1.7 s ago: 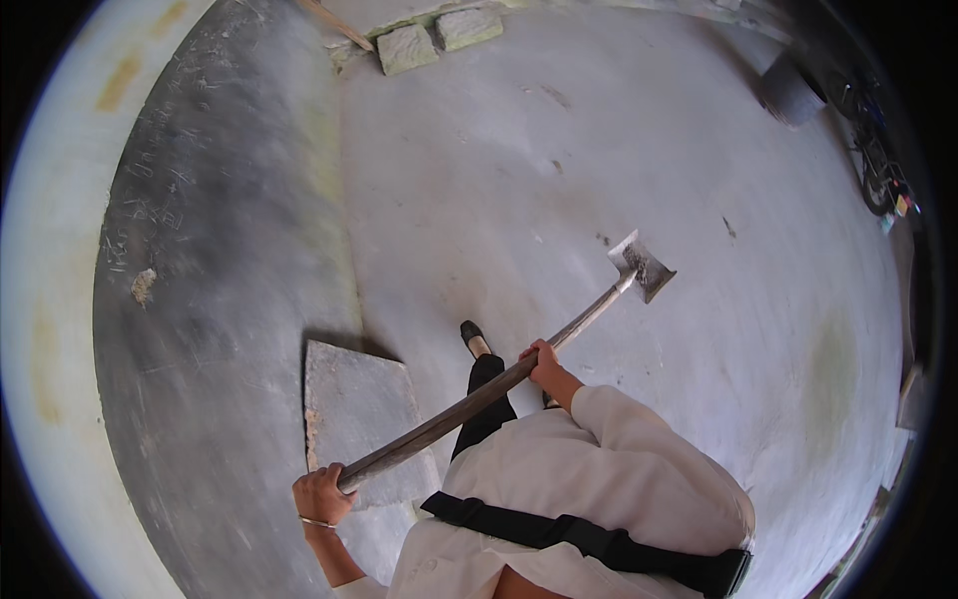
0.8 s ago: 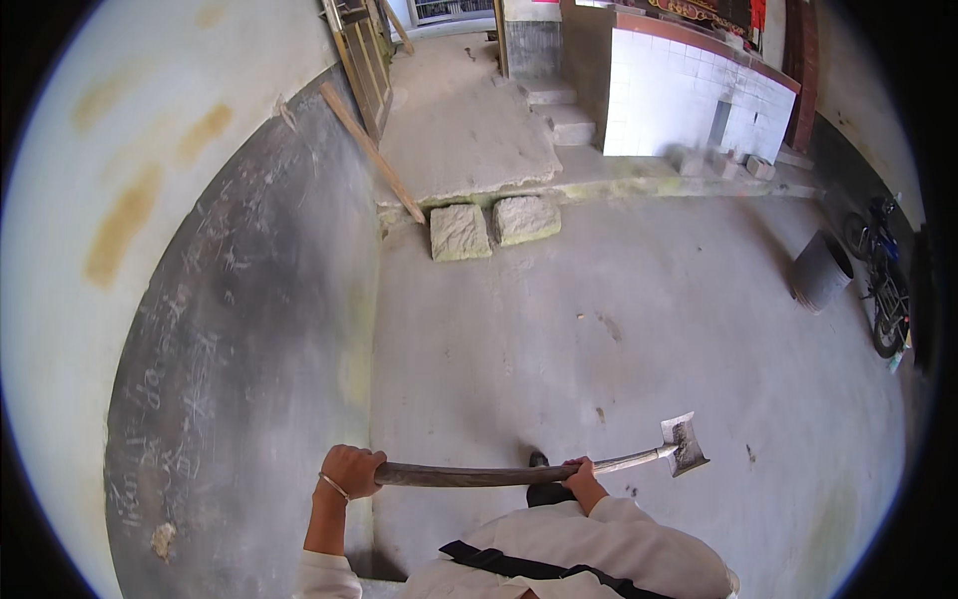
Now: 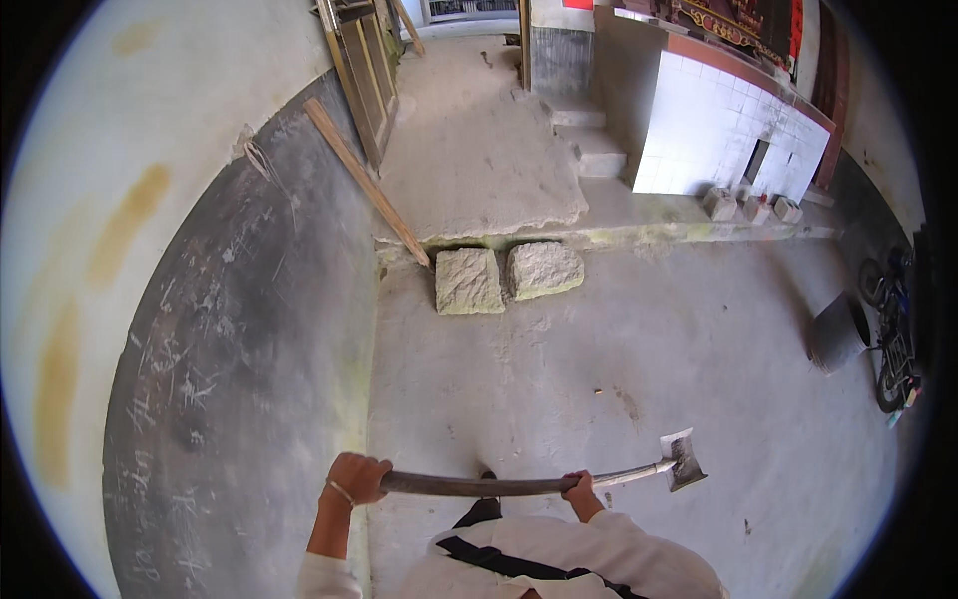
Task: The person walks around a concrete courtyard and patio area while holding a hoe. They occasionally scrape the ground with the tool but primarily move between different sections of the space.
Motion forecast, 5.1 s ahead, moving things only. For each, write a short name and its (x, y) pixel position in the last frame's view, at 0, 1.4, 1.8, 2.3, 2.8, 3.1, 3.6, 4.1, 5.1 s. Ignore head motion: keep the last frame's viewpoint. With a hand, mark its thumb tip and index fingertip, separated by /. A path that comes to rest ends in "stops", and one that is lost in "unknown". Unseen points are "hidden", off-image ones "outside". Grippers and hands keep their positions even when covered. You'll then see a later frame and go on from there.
long wooden-handled metal shovel: (554, 485) (527, 256) (530, 260) (565, 331) (565, 377) (564, 370) (555, 357) (552, 360) (600, 421)
left hand: (383, 486)/(381, 475) (403, 222)/(402, 216) (426, 192)/(429, 188) (492, 201)/(503, 195) (504, 230)/(519, 227) (483, 209)/(500, 205) (432, 208)/(448, 203) (431, 222)/(447, 210) (489, 282)/(506, 276)
right hand: (577, 473)/(576, 476) (548, 282)/(546, 283) (563, 300)/(561, 301) (570, 365)/(569, 368) (566, 399)/(563, 399) (564, 376)/(561, 376) (560, 356)/(557, 356) (556, 360)/(553, 360) (604, 428)/(602, 428)

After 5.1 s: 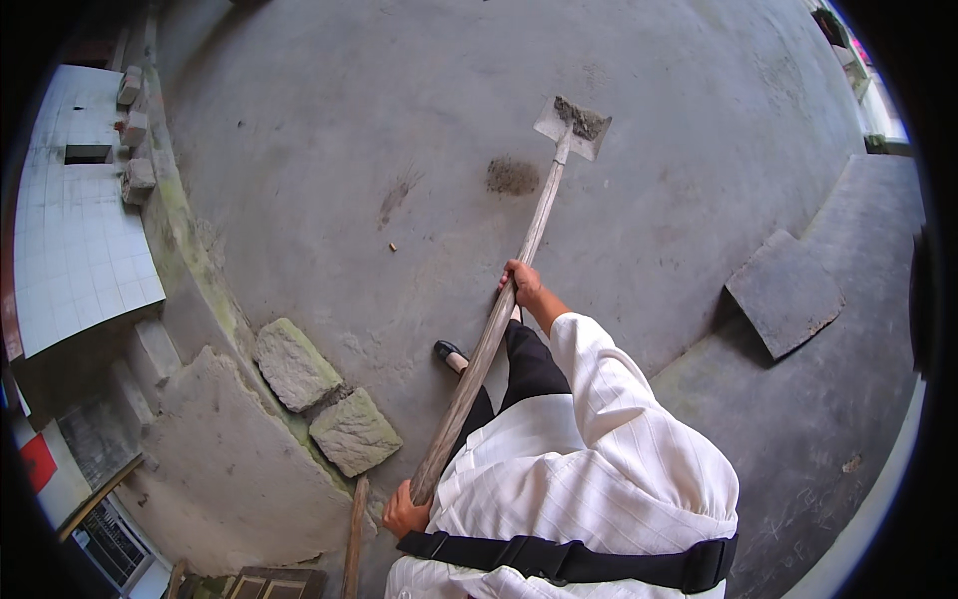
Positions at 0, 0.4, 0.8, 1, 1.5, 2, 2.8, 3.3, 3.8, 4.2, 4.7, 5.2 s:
long wooden-handled metal shovel: (510, 294) (517, 276) (478, 306) (460, 303) (414, 208) (384, 87) (316, 19) (299, 9) outside outside outside outside
left hand: (424, 496)/(408, 485) (426, 483)/(409, 469) (376, 498)/(357, 482) (348, 484)/(333, 471) (262, 371)/(250, 359) (220, 253)/(210, 238) (162, 147)/(161, 136) (139, 113)/(141, 109) (115, 98)/(116, 90) (149, 40)/(151, 27) outside unknown
right hand: (505, 269)/(506, 272) (512, 254)/(513, 258) (481, 275)/(483, 279) (472, 271)/(474, 274) (439, 185)/(441, 188) (396, 94)/(397, 96) (325, 28)/(325, 31) (309, 19)/(307, 20) (294, 10)/(293, 12) outside outside outside

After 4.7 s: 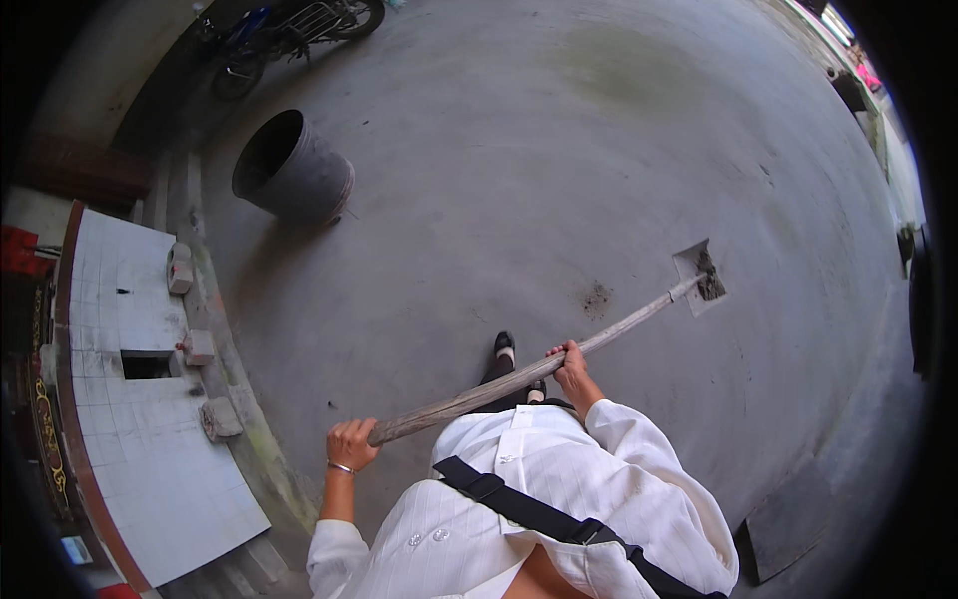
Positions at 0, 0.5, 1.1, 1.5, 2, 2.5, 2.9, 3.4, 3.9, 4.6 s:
long wooden-handled metal shovel: (548, 364) (553, 262) (579, 158) (586, 137) (608, 128) (663, 96) (672, 90) (666, 57) (663, 30) (652, 15)
left hand: (378, 434)/(373, 426) (395, 225)/(393, 217) (479, 62)/(481, 58) (484, 37)/(486, 31) (517, 29)/(521, 25) (611, 3)/(619, 1) (614, 2)/(618, 0) outside outside outside
right hand: (564, 343)/(564, 347) (575, 275)/(573, 278) (594, 203)/(593, 204) (602, 181)/(599, 183) (624, 182)/(622, 182) (677, 171)/(676, 170) (688, 161)/(686, 160) (678, 106)/(678, 105) (674, 79)/(673, 77) (654, 42)/(653, 43)

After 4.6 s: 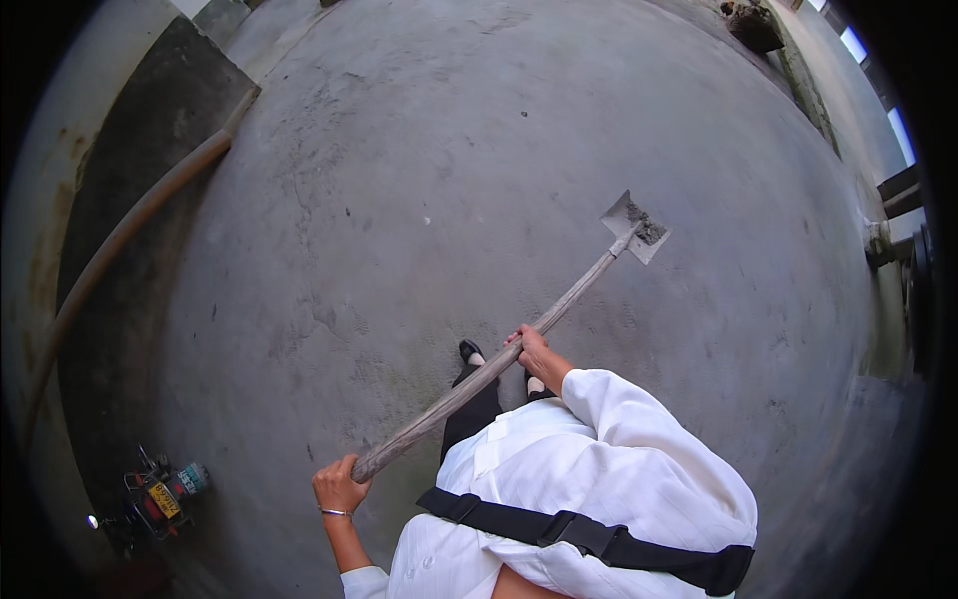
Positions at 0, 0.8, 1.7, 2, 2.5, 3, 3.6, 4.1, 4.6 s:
long wooden-handled metal shovel: (510, 352) (418, 256) (385, 254) (368, 238) (367, 139) (388, 36) outside outside outside
left hand: (366, 472)/(355, 461) (284, 396)/(273, 383) (263, 388)/(252, 374) (247, 352)/(238, 341) (207, 193)/(200, 181) (244, 50)/(240, 42) outside outside outside
right hand: (516, 328)/(517, 331) (426, 251)/(426, 253) (395, 244)/(395, 246) (387, 230)/(387, 232) (399, 149)/(398, 152) (407, 67)/(406, 69) outside outside outside

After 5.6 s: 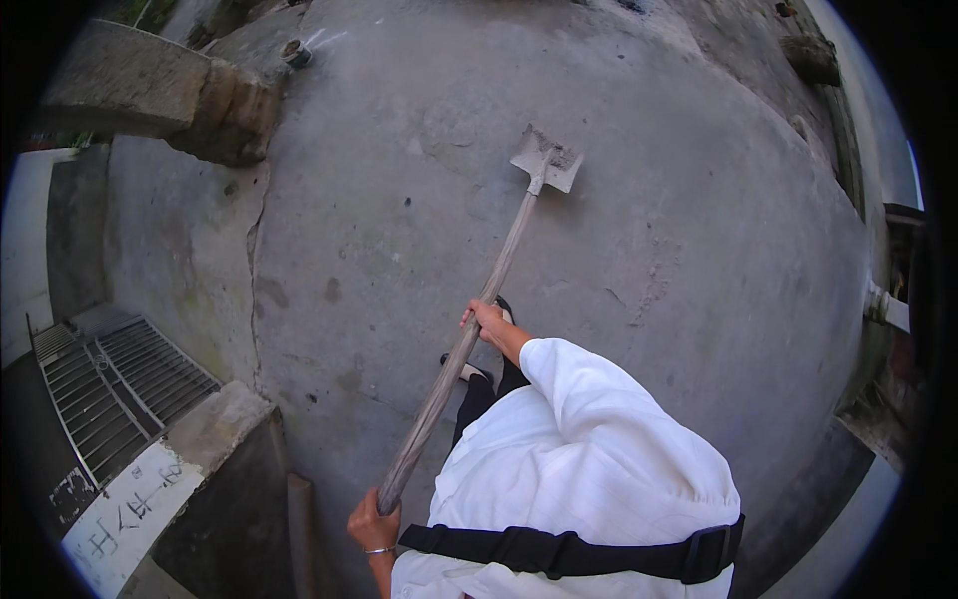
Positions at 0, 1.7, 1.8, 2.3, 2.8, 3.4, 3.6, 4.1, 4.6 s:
long wooden-handled metal shovel: (474, 326) (374, 224) (349, 155) (314, 119) (307, 207) (353, 177) (329, 178) (384, 175) (355, 214)
left hand: (394, 503)/(379, 494) (300, 428)/(281, 416) (299, 369)/(279, 363) (261, 312)/(240, 306) (147, 342)/(138, 315) (184, 269)/(184, 236) (155, 269)/(155, 232) (176, 263)/(182, 223) (147, 143)/(170, 109)
right hand: (468, 307)/(468, 310) (380, 213)/(383, 214) (357, 146)/(361, 149) (333, 114)/(336, 115) (327, 211)/(330, 215) (386, 171)/(386, 176) (357, 175)/(359, 180) (395, 169)/(395, 172) (370, 195)/(367, 198)

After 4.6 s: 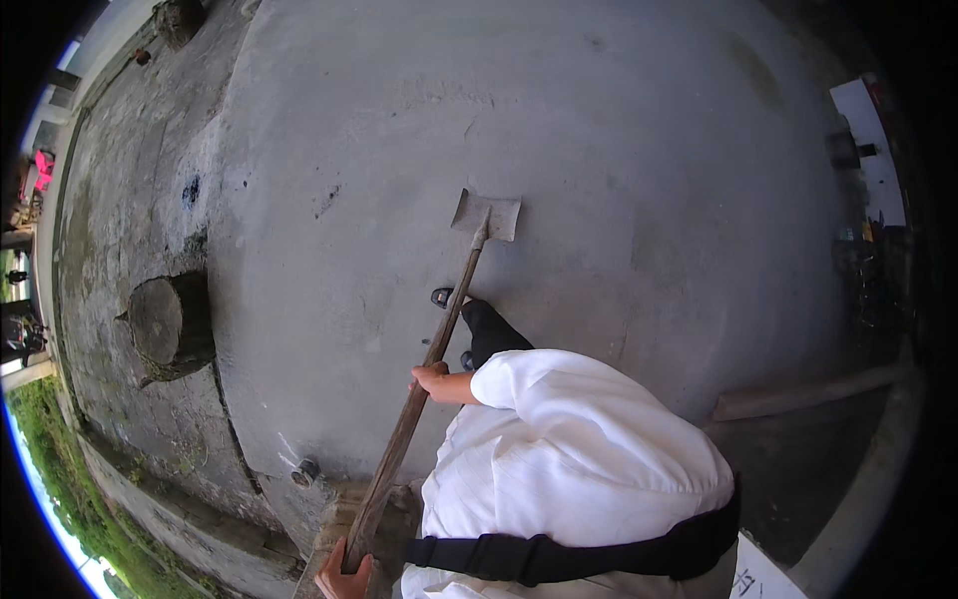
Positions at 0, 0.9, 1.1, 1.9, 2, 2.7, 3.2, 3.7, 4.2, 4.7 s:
long wooden-handled metal shovel: (425, 382) (586, 259) (638, 205) (684, 95) (683, 84) (651, 38) (644, 37) (668, 51) (682, 50) (694, 24)
left hand: (368, 560)/(342, 543) (523, 384)/(504, 369) (624, 288)/(609, 290) (701, 106)/(703, 114) (700, 93)/(703, 102) (666, 38)/(669, 47) (653, 28)/(658, 40) (678, 28)/(673, 46) (685, 44)/(685, 53) (690, 23)/(689, 28)
right hand: (414, 372)/(418, 375) (550, 271)/(558, 272) (598, 214)/(601, 218) (651, 99)/(649, 104) (650, 89)/(647, 94) (628, 47)/(625, 53) (613, 45)/(610, 50) (634, 54)/(635, 57) (657, 53)/(658, 57) (677, 24)/(675, 27)

